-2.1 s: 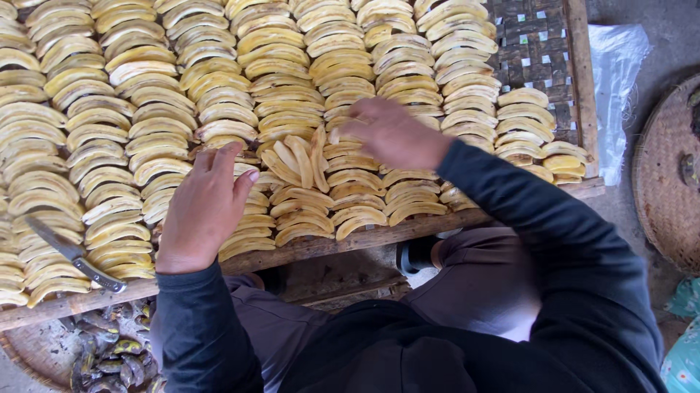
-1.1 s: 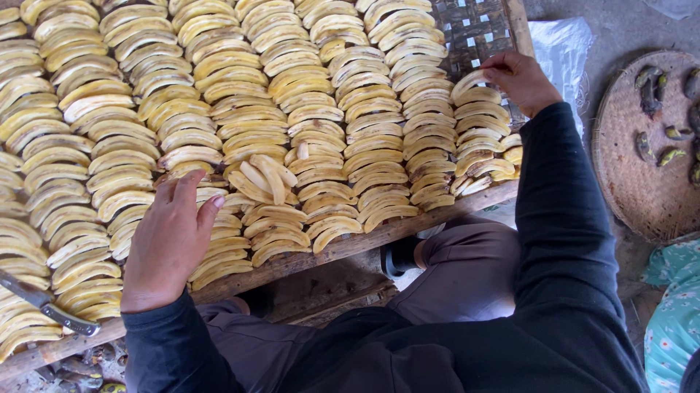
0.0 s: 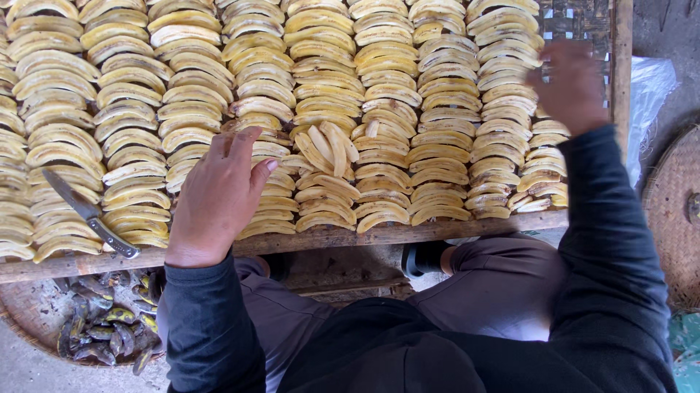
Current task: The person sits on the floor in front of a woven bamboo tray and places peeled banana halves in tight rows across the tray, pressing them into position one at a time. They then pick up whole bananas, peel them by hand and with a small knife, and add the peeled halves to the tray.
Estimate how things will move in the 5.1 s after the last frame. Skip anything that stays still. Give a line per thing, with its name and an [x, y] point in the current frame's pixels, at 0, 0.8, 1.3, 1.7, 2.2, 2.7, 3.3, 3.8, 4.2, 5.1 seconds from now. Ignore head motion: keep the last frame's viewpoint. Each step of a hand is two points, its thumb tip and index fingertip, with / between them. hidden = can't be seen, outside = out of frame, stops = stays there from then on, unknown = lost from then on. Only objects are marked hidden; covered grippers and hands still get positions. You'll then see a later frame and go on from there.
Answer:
curved peeled banana slice: [337, 148] [317, 143] [450, 85] [553, 79] [551, 91] [565, 89] stops
pale peeled banana slice: [320, 143] [320, 143] [320, 143] [320, 143] [320, 143] [320, 143] [316, 158] [544, 62] [535, 79] [561, 75]
short peeled banana slice: [347, 144] [347, 144] [347, 144] [347, 144] [347, 144] [347, 144] [347, 144] [347, 144] [347, 144] [331, 142]
right hand: [520, 75]/[539, 63] [321, 150]/[312, 125] [436, 94]/[438, 70] [547, 77]/[563, 64] [561, 86]/[568, 79] [328, 182]/[335, 150] [320, 168]/[322, 155] [555, 56]/[552, 54] [537, 76]/[542, 69] [334, 164]/[336, 139]

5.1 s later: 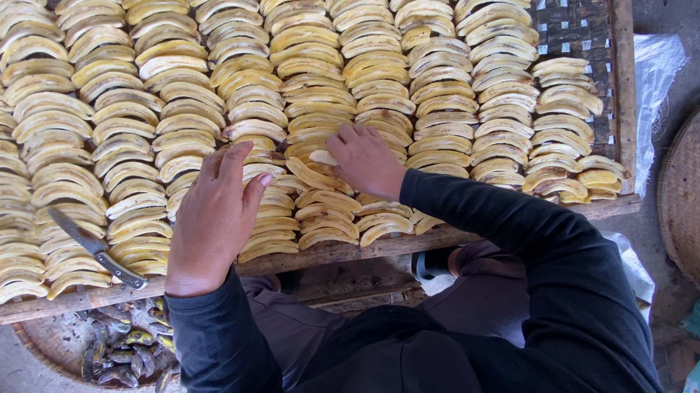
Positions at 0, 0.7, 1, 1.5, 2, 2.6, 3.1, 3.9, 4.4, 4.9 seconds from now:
short peeled banana slice: [326, 158] [394, 166] [570, 119] [634, 152] [587, 130] [587, 138] [605, 131] stops
curved yellow banana slice: [313, 178] [313, 178] [313, 178] [313, 178] [313, 178] [313, 178] [313, 178] [318, 160] [556, 61] [539, 55]
left hand: [267, 176]/[245, 144] [262, 177]/[242, 145] [261, 179]/[242, 149] [259, 177]/[241, 146] [258, 179]/[241, 148] [266, 178]/[246, 148] [258, 170]/[240, 141] [270, 175]/[251, 143] [258, 177]/[240, 146] [252, 183]/[234, 153]
right hand: [335, 174]/[334, 149] [390, 153]/[385, 143] [574, 124]/[576, 115] [632, 142]/[641, 135] [588, 122]/[590, 108] [593, 116]/[593, 110] [401, 154]/[391, 137] [324, 163]/[312, 151] [569, 53]/[572, 45] [552, 49]/[560, 42]

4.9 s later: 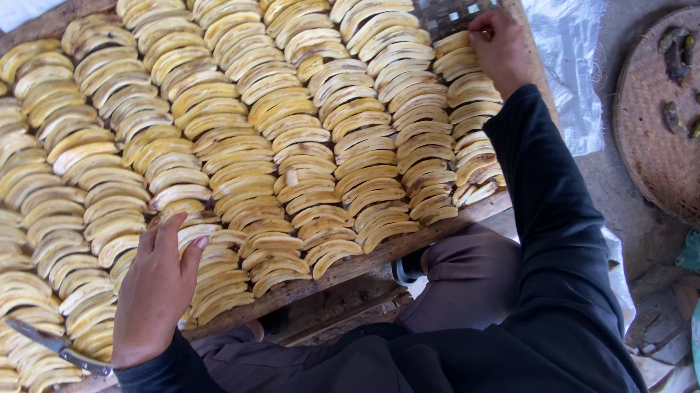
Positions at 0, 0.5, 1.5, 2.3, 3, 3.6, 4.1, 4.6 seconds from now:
yellow peeled banana slice: hidden hidden [576, 75] [541, 64] [533, 106] stops
small pale banana piece: hidden hidden hidden hidden [213, 225] [389, 127] [514, 57] [510, 61]
left hand: [202, 240]/[178, 216] [209, 229]/[182, 204] [197, 236]/[174, 209] [205, 237]/[180, 212] [210, 227]/[181, 203] [223, 232]/[199, 208] [215, 233]/[189, 208] [214, 232]/[190, 208]
right hand: [470, 31]/[475, 22] [313, 214]/[302, 194] [573, 75]/[585, 66] [549, 83]/[541, 75] [253, 230]/[242, 213] [289, 195]/[271, 182] [518, 52]/[524, 39] [516, 29]/[507, 24]

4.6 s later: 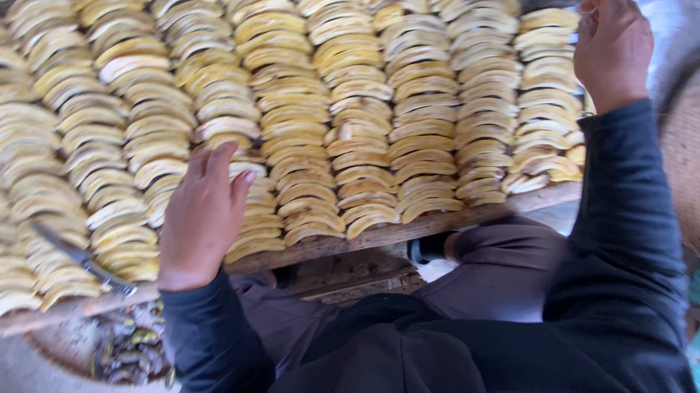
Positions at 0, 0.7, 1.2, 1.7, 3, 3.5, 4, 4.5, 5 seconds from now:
small folding knife: [85, 261] [85, 261] [85, 261] [85, 261] [85, 261] [85, 261] [111, 238] [97, 234] [311, 103]
small yellow banana piece: hidden hidden hidden [256, 188] [593, 52] hidden hidden hidden hidden
left hand: [250, 174]/[231, 145] [239, 162]/[215, 131] [235, 163]/[215, 134] [237, 161]/[217, 133] [225, 163]/[202, 130] [59, 354]/[30, 355] [208, 320]/[205, 323] [214, 280]/[201, 284] [216, 264]/[192, 288]
right hand: [595, 21]/[586, 15] [295, 209]/[285, 198] [280, 204]/[272, 197] [275, 196]/[267, 187] [599, 57]/[608, 51] [336, 121]/[328, 106] [163, 237]/[150, 228] [173, 214]/[150, 216] [380, 114]/[376, 92]

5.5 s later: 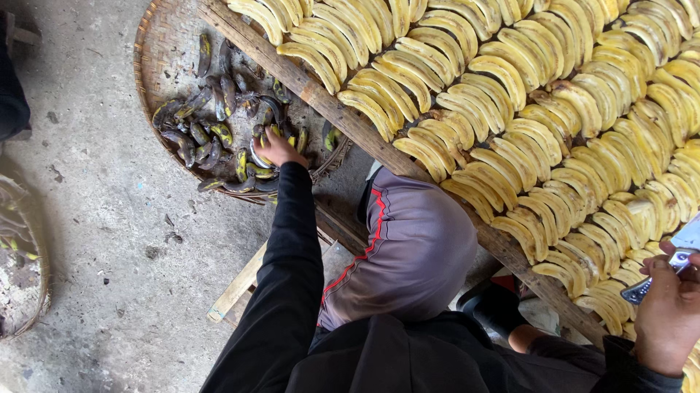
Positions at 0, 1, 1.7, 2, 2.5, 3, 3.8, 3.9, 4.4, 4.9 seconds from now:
small folding knife: [678, 258] [671, 264] [666, 275] [662, 258] [675, 267] [695, 279] outside outside outside hidden
whole ripe banana: hidden hidden [292, 140] [300, 113] [500, 154] [596, 203] [570, 117] [581, 137] [563, 190] [569, 224]
left hand: [266, 112]/[250, 123] [337, 108]/[303, 90] [287, 130]/[295, 129] [284, 96]/[296, 95] [506, 156]/[516, 116] [568, 207]/[613, 190] [549, 107]/[560, 66] [585, 131]/[586, 79] [567, 184]/[568, 140] [569, 223]/[576, 177]
right hand: [661, 271]/[679, 262] [648, 283]/[661, 276] [645, 284]/[646, 276] [638, 271]/[651, 252] [579, 258]/[592, 211] [592, 238]/[635, 212] [694, 315]/[675, 292] outside outside [611, 278]/[627, 272]

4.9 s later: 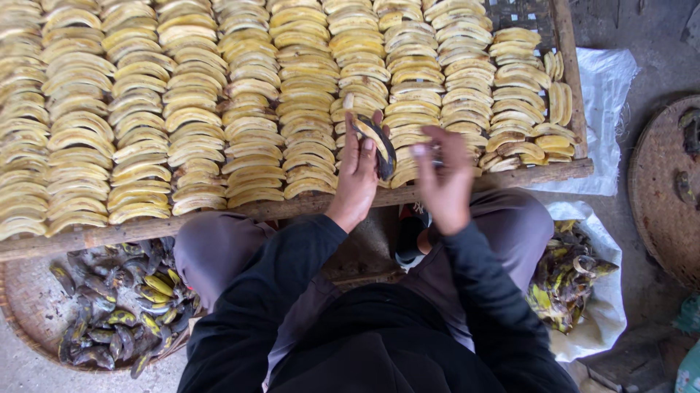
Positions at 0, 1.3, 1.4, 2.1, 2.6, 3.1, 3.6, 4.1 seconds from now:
small folding knife: hidden [410, 146] [411, 144] hidden hidden [338, 173] [343, 172] [334, 142]
whole ripe banana: [377, 142] [383, 174] [382, 174] [354, 154] [345, 146] [330, 138] [336, 143] [358, 153]
left hand: [370, 142]/[349, 113] [375, 165]/[375, 137] [371, 158]/[370, 132] [333, 123]/[349, 105] [315, 113]/[330, 105] [285, 110]/[300, 105] [290, 112]/[304, 108] [322, 113]/[337, 112]
right hand: [418, 148]/[425, 135] [395, 151]/[386, 154] [392, 151]/[384, 153] [633, 175]/[622, 169] [654, 249]/[670, 250] [348, 184]/[345, 150] [353, 185]/[350, 153] [357, 157]/[355, 130]

